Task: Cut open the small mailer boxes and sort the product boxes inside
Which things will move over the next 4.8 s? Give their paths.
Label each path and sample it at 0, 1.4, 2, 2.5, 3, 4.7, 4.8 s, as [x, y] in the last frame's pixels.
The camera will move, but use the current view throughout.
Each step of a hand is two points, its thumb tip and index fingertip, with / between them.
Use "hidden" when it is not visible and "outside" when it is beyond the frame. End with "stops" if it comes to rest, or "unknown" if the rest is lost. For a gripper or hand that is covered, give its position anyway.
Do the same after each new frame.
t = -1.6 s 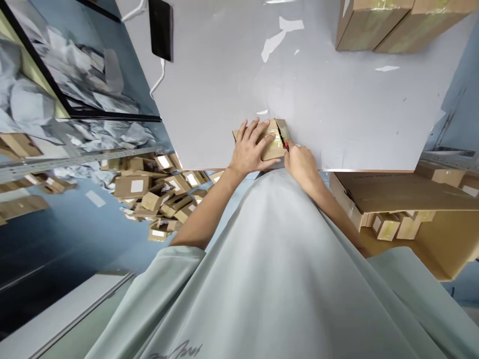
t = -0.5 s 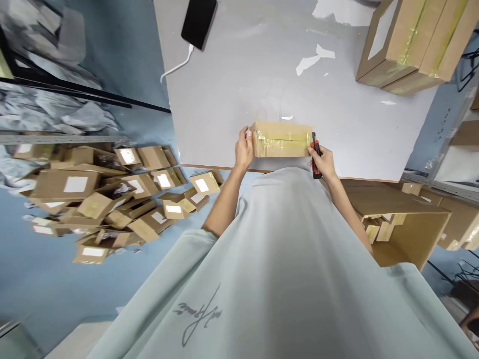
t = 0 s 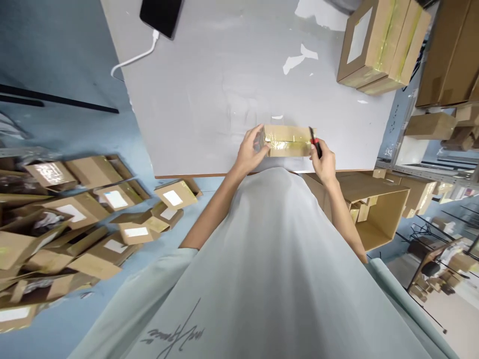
small brown cardboard mailer box: [285, 141] [286, 142] [287, 142] [286, 141] [290, 144] [296, 136] [293, 140]
red and black utility knife: [317, 148] [298, 140] [296, 141] [291, 138] [329, 147] [323, 145] [323, 147]
left hand: [269, 144]/[262, 124] [277, 151]/[271, 129] stops
right hand: [312, 146]/[308, 143] [280, 144]/[280, 142] [281, 145]/[283, 143] [268, 143]/[272, 144] [303, 145]/[305, 146] [309, 138]/[313, 144] [313, 141]/[314, 144]

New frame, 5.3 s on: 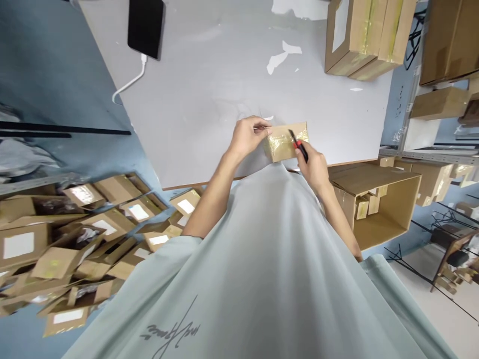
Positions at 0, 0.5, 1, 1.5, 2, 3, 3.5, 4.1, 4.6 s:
red and black utility knife: [300, 148] [276, 154] [272, 156] [275, 162] [280, 163] [272, 150] [277, 159] [283, 170] [315, 155]
left hand: [270, 132]/[271, 127] [268, 134]/[273, 131] [270, 137]/[274, 136] [268, 134]/[272, 133] [268, 134]/[271, 134] [268, 134]/[271, 134] [269, 139]/[272, 139] [268, 136]/[272, 136] [304, 162]/[307, 147]
right hand: [297, 148]/[293, 141] [276, 156]/[272, 152] [274, 159]/[275, 156] [277, 165]/[277, 164] [278, 166]/[278, 164] [273, 153]/[271, 154] unknown

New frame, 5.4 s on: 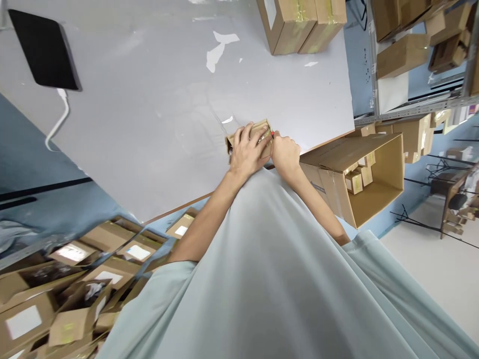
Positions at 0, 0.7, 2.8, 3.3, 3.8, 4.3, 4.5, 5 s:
small brown cardboard mailer box: [251, 142] [253, 148] [247, 124] [256, 134] [256, 138] [251, 131] [252, 132] [259, 130]
red and black utility knife: [275, 138] [283, 149] [300, 115] stops
left hand: [273, 153]/[273, 137] [275, 159]/[280, 146] [231, 155]/[233, 154] [265, 149]/[260, 149] [250, 157]/[254, 148] [243, 159]/[223, 141] [245, 160]/[229, 143] [255, 151]/[232, 136]
right hand: [275, 141]/[275, 140] [284, 152]/[284, 153] unknown

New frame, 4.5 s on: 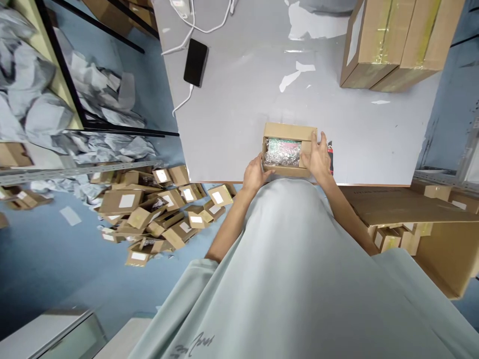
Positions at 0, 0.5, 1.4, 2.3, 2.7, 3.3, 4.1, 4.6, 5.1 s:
small brown cardboard mailer box: [288, 151] [293, 152] [294, 152] [292, 152] [293, 154] [293, 155] [292, 160] stops
clear bubble wrap piece: [283, 153] [283, 153] [274, 139] [246, 140] stops
green and pink product box: [284, 152] [284, 152] [284, 152] [294, 152] [298, 155] [299, 159] [276, 181] [261, 152] [223, 139]
left hand: [273, 171]/[266, 152] [283, 167]/[270, 149] [257, 148]/[260, 140] [284, 159]/[289, 147] [283, 151]/[288, 147] [274, 163]/[284, 145] [251, 132]/[253, 103] [259, 121]/[245, 96] [231, 131]/[218, 99]
right hand: [301, 149]/[311, 132] [324, 150]/[325, 131] [322, 160]/[322, 148] [314, 155]/[308, 149] [316, 159]/[313, 152] [310, 162]/[307, 142] [307, 168]/[299, 158] [282, 174]/[289, 143] [264, 164]/[276, 142]

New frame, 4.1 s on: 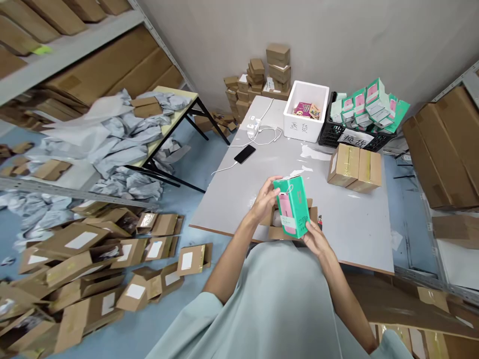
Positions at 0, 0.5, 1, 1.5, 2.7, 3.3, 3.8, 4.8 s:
green and pink product box: [292, 206] [288, 197] [275, 191] [263, 187] [267, 187] [278, 184] [273, 190] [267, 192]
left hand: [280, 189]/[282, 179] [282, 187]/[278, 176] [267, 189]/[262, 175] [264, 204]/[261, 193] [255, 200]/[263, 188] [277, 205]/[270, 193] [264, 204]/[267, 196] [258, 204]/[269, 199]
right hand: [304, 222]/[298, 216] [286, 222]/[293, 205] [276, 213]/[285, 203] [256, 209]/[267, 198] [263, 209]/[274, 199] [269, 208]/[287, 197] [272, 212]/[277, 202] [272, 210]/[266, 207]

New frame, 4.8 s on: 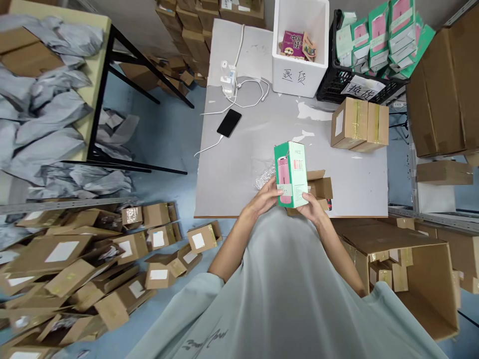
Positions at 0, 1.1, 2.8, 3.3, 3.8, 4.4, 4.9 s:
green and pink product box: [291, 175] [292, 177] [329, 47] [326, 42] [309, 46] [287, 51] [287, 51]
left hand: [284, 190]/[288, 179] [298, 182]/[288, 165] [359, 46]/[347, 42] unknown
right hand: [300, 193]/[285, 188] [305, 194]/[300, 179] [363, 52]/[354, 56] [348, 58]/[345, 56] [340, 80]/[337, 77] [327, 146]/[323, 142] [313, 136]/[311, 128]

